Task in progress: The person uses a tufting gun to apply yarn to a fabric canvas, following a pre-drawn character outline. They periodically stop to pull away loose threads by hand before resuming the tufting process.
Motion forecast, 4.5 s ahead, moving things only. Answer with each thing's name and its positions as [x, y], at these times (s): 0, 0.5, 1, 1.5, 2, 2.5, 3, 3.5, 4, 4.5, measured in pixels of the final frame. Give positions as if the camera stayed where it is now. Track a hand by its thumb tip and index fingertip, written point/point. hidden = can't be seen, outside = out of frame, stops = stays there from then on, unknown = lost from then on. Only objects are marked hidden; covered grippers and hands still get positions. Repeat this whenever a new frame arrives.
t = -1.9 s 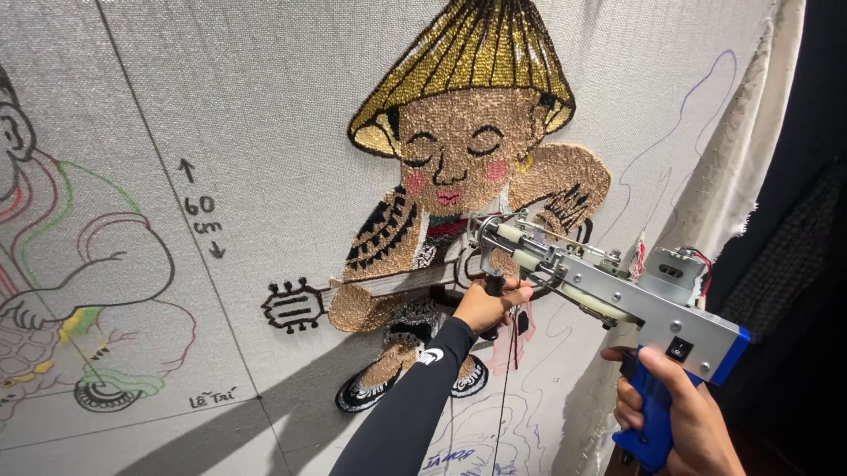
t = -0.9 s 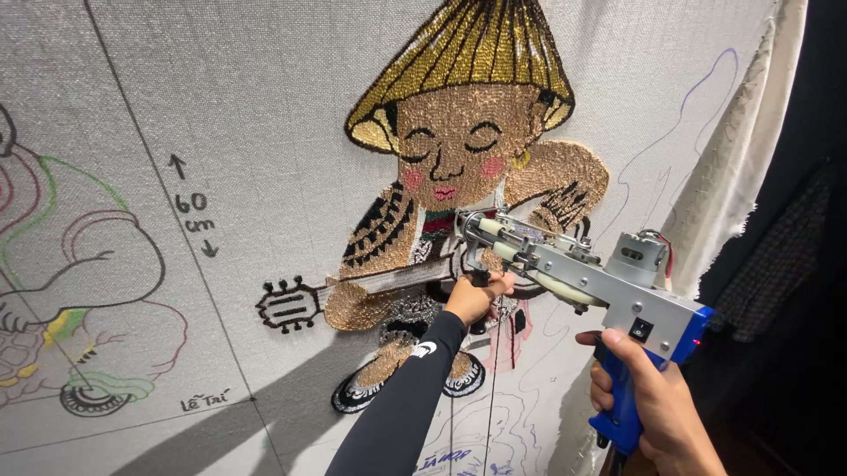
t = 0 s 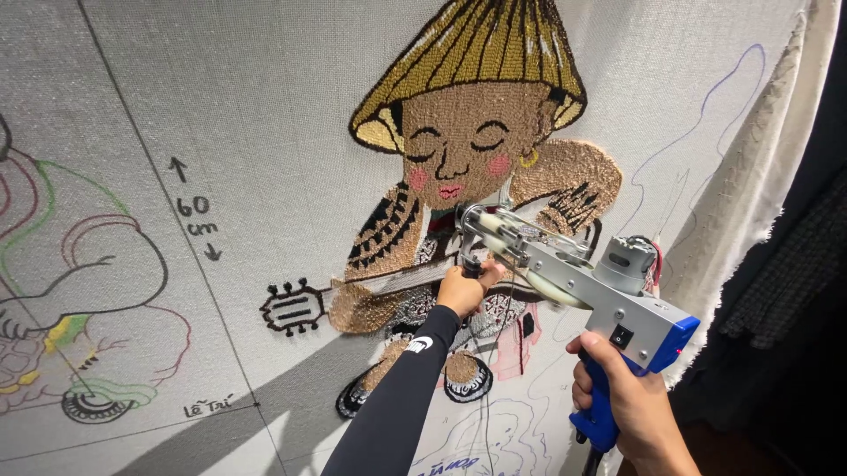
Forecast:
silver and blue tufting gun: [586, 290] [604, 296] [643, 305] [631, 297] [609, 292] [581, 295] [604, 302] [641, 303] [634, 296] [625, 295]
left hand: [503, 269]/[499, 271] [514, 279]/[507, 268] [536, 290]/[536, 296] [531, 291]/[528, 291] [520, 283]/[518, 283] [497, 276]/[495, 283] [513, 284]/[508, 282] [535, 289]/[529, 284] [533, 289]/[527, 285] [527, 285]/[523, 284]
right hand: [588, 336]/[578, 354] [614, 347]/[586, 352] [668, 364]/[623, 365] [651, 352]/[610, 359] [618, 344]/[591, 350] [578, 343]/[560, 351] [609, 354]/[583, 359] [659, 360]/[631, 366] [656, 352]/[630, 365] [637, 348]/[613, 355]

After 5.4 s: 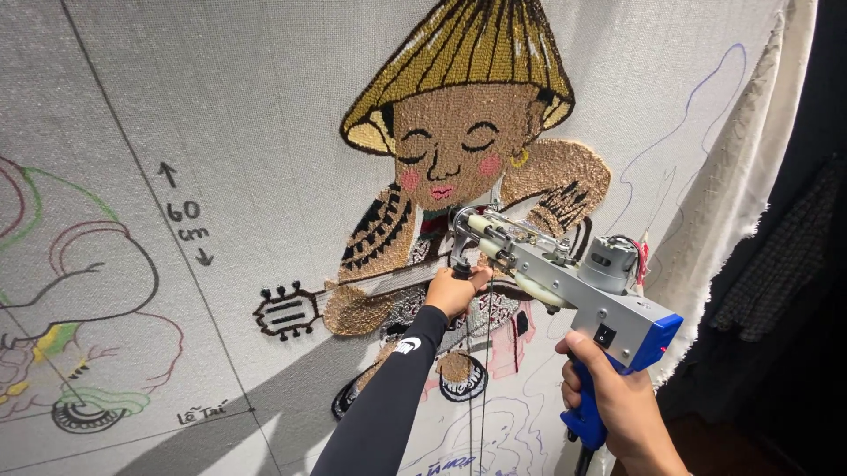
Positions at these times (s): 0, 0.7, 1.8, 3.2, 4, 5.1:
silver and blue tufting gun: [573, 288] [577, 281] [620, 299] [570, 285] [584, 291] [618, 294]
left hand: [489, 271]/[471, 282] [493, 267]/[484, 283] [522, 294]/[522, 291] [494, 269]/[491, 275] [501, 273]/[496, 266] [530, 290]/[528, 288]
right hand: [573, 339]/[561, 351] [577, 331]/[568, 350] [640, 352]/[604, 359] [569, 334]/[559, 348] [586, 339]/[564, 346] [638, 346]/[602, 355]

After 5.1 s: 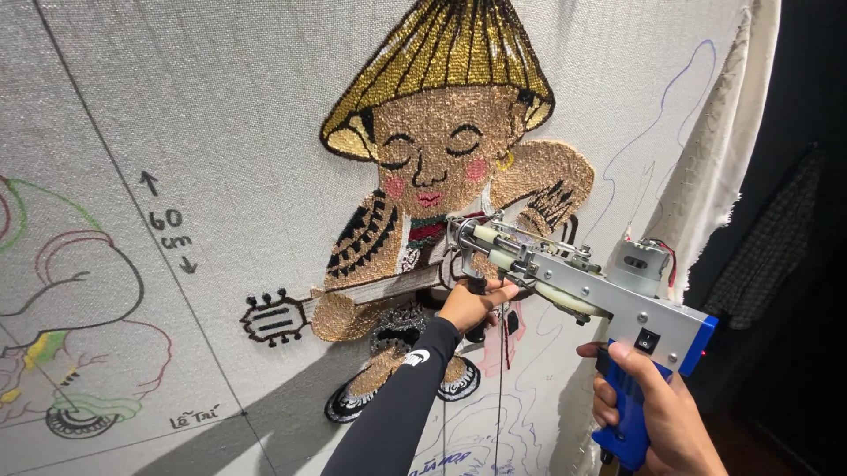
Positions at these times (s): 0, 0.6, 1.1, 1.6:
silver and blue tufting gun: [598, 294] [559, 284] [565, 283] [568, 284]
left hand: [514, 292]/[512, 289] [489, 272]/[488, 273] stops
right hand: [616, 346]/[583, 355] [562, 334]/[553, 340] [567, 330]/[553, 345] [569, 330]/[558, 348]

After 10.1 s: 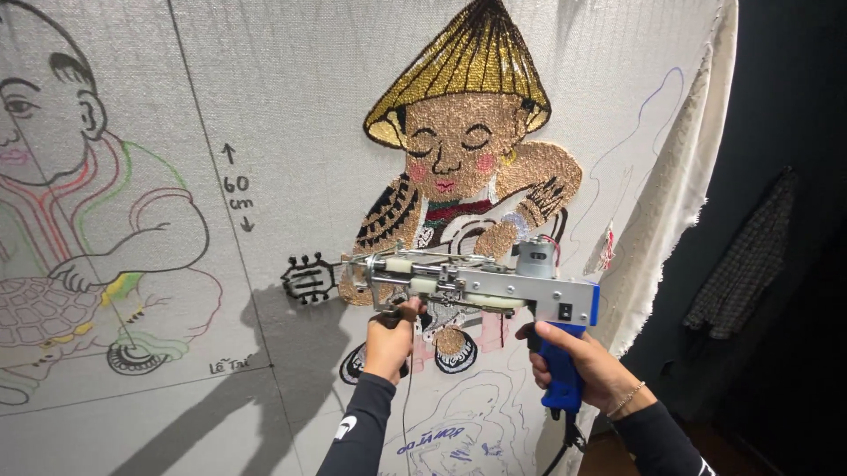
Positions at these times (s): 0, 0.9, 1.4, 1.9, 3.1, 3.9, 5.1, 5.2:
silver and blue tufting gun: [498, 291] [603, 277] [608, 263] [605, 260] [566, 267] [567, 271] [572, 262] [574, 263]
left hand: [412, 302]/[421, 307] [505, 293]/[502, 299] [520, 265]/[514, 275] [519, 263]/[513, 272] [492, 257]/[488, 266] [492, 273]/[485, 281] [496, 257]/[490, 258] [498, 257]/[491, 258]
right hand: [543, 325]/[529, 337] [628, 314]/[611, 329] [618, 295]/[607, 310] [614, 291]/[605, 308] [556, 299]/[551, 309] [558, 302]/[548, 314] [567, 295]/[557, 312] [568, 295]/[554, 309]

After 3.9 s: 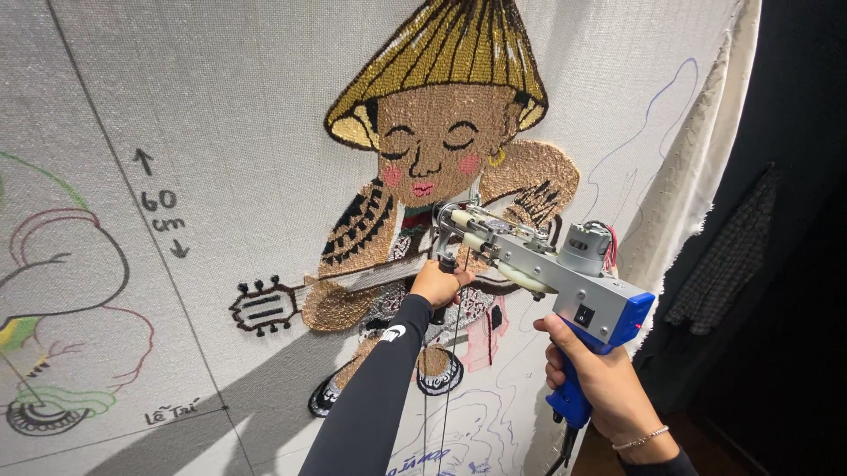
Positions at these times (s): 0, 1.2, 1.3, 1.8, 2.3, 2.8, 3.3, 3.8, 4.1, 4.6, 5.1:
silver and blue tufting gun: [557, 278] [563, 267] [565, 269] [600, 281] [608, 284] [598, 273] [559, 269] [559, 269] [560, 269] [587, 277] [624, 283]
left hand: [474, 274]/[466, 282] [479, 257]/[472, 257] [480, 258]/[473, 257] [503, 267]/[504, 269] [516, 283]/[510, 285] [511, 278]/[508, 278] [481, 262]/[475, 266] [479, 256]/[477, 257] [480, 255]/[479, 253] [498, 263]/[494, 258] [520, 270]/[514, 275]
right hand: [551, 322]/[539, 332] [560, 313]/[549, 330] [562, 313]/[544, 326] [611, 328]/[600, 336] [619, 334]/[597, 338] [607, 324]/[586, 330] [552, 316]/[555, 321] [552, 312]/[552, 326] [556, 312]/[552, 327] [590, 322]/[570, 330] [631, 335]/[606, 341]

